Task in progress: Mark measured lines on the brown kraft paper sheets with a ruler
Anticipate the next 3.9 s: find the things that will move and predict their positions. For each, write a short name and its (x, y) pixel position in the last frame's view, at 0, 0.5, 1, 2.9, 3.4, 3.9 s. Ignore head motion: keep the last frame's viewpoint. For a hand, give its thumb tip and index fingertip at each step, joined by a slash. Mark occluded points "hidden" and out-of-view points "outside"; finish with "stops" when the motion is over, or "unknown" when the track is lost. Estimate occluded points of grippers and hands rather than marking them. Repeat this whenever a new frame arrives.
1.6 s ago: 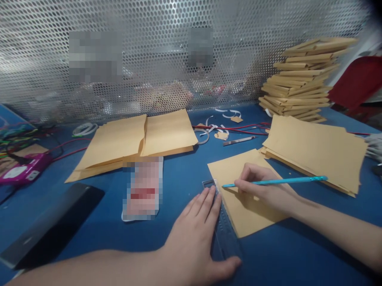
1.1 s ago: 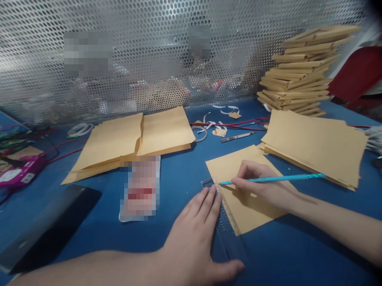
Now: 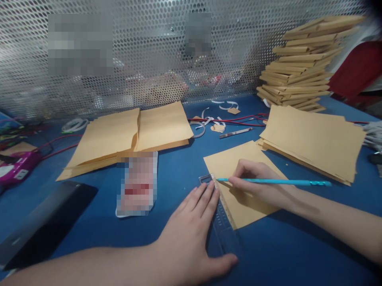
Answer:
turquoise pencil: (273, 182) (272, 181) (281, 181) (261, 174) stops
clear plastic ruler: hidden (221, 224) (221, 223) (219, 216) stops
right hand: (230, 178)/(240, 185) (228, 178)/(241, 183) (234, 188)/(246, 193) (236, 186)/(247, 185) (237, 187)/(245, 184) (235, 173)/(249, 184)

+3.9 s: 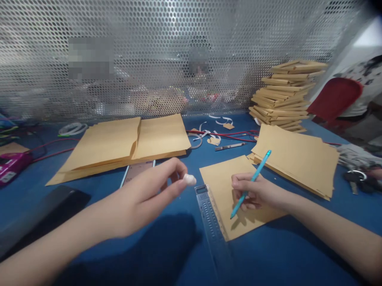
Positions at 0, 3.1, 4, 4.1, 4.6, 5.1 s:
turquoise pencil: (251, 184) (243, 210) stops
white earbud: (189, 180) (173, 175) (173, 175) (173, 175) (171, 174) hidden
white earbud charging case: hidden (292, 136) (168, 161) (159, 161) (156, 176) (158, 183)
left hand: (167, 193)/(167, 191) (205, 204)/(196, 204) (166, 155)/(166, 146) (159, 149)/(162, 151) (164, 160)/(161, 168) (167, 165)/(169, 172)
right hand: (229, 184)/(241, 195) (291, 138)/(286, 137) (185, 160)/(184, 166) (180, 168)/(177, 166) (172, 175)/(169, 172) (178, 173)/(166, 174)

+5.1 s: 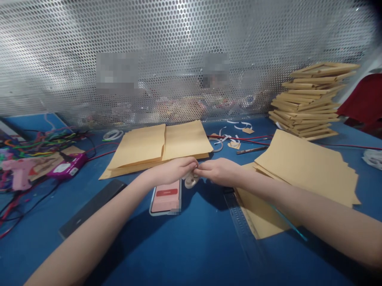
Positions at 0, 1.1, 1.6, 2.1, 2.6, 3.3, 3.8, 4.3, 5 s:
turquoise pencil: (278, 212) (278, 212) (278, 212) (278, 212) (278, 212) (278, 212) (278, 212) (283, 197) (292, 170)
clear plastic ruler: (240, 222) (240, 222) (240, 222) (240, 222) (240, 222) (240, 222) (240, 222) (246, 226) (235, 203)
white earbud charging case: (191, 180) (189, 177) (195, 177) (196, 177) (196, 177) (195, 168) (193, 163) stops
left hand: (198, 164)/(198, 172) (198, 163)/(200, 168) (199, 160)/(202, 165) (202, 160)/(206, 160) (196, 156)/(203, 164) (199, 163)/(204, 161) (216, 179)/(221, 177) (270, 269)/(250, 208) (252, 225)/(233, 183)
right hand: (206, 173)/(194, 174) (203, 174)/(191, 178) (196, 171)/(196, 177) (200, 169)/(198, 177) (201, 168)/(198, 176) (242, 158)/(233, 162) (260, 194)/(265, 190) (269, 191)/(267, 193) (270, 169)/(267, 163)

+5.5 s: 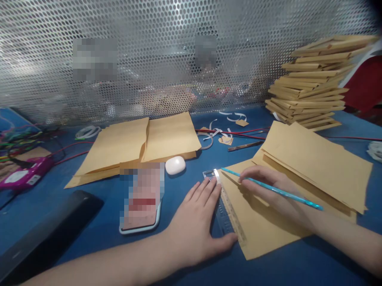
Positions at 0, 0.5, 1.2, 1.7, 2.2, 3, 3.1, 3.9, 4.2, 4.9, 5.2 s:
turquoise pencil: (272, 188) (265, 186) (264, 186) (265, 186) (265, 187) (316, 178) (304, 179) (308, 224) stops
clear plastic ruler: (224, 211) (225, 212) (224, 210) (225, 210) (225, 210) (225, 210) (226, 212) (232, 233) stops
left hand: (235, 239)/(222, 185) (234, 239)/(222, 185) (237, 240)/(223, 185) (239, 240)/(223, 185) (240, 241)/(224, 185) (241, 241)/(223, 186) (237, 241)/(224, 189) (243, 275)/(234, 208) unknown
right hand: (242, 181)/(240, 180) (244, 181)/(235, 177) (243, 180)/(235, 179) (245, 181)/(235, 180) (245, 181)/(235, 178) (282, 178)/(266, 178) (272, 176)/(260, 176) (253, 208)/(249, 208) stops

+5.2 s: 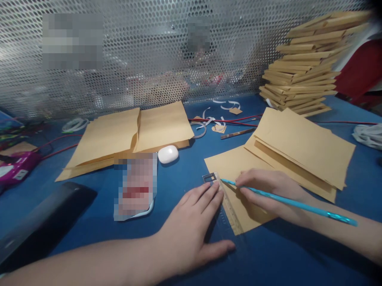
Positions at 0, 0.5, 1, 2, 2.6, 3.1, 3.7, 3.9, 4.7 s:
turquoise pencil: (288, 201) (296, 202) (308, 203) (258, 169) (256, 170) (255, 174) (255, 174) (255, 174) (291, 159)
clear plastic ruler: (224, 213) (224, 213) (224, 213) (220, 191) stops
left hand: (234, 247)/(225, 191) (236, 248)/(226, 192) (236, 250)/(225, 192) (225, 209)/(219, 170) unknown
right hand: (242, 190)/(237, 191) (245, 193)/(240, 193) (273, 223)/(265, 225) (243, 168)/(238, 166) (241, 169)/(236, 168) (242, 172)/(235, 171) (241, 174)/(235, 172) (240, 174)/(234, 171) (269, 162)/(261, 165)

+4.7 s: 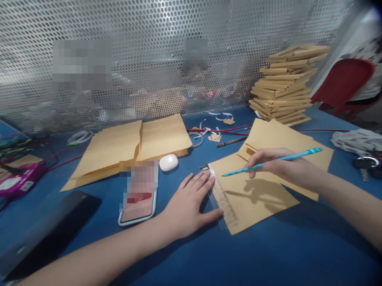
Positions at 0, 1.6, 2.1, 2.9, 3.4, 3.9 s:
turquoise pencil: (272, 162) (267, 179) (268, 180) (268, 181) (270, 181) (279, 193)
clear plastic ruler: (218, 195) (224, 211) stops
left hand: (225, 214)/(217, 177) (228, 246)/(224, 194) unknown
right hand: (255, 165)/(249, 168) (237, 182)/(239, 183) unknown

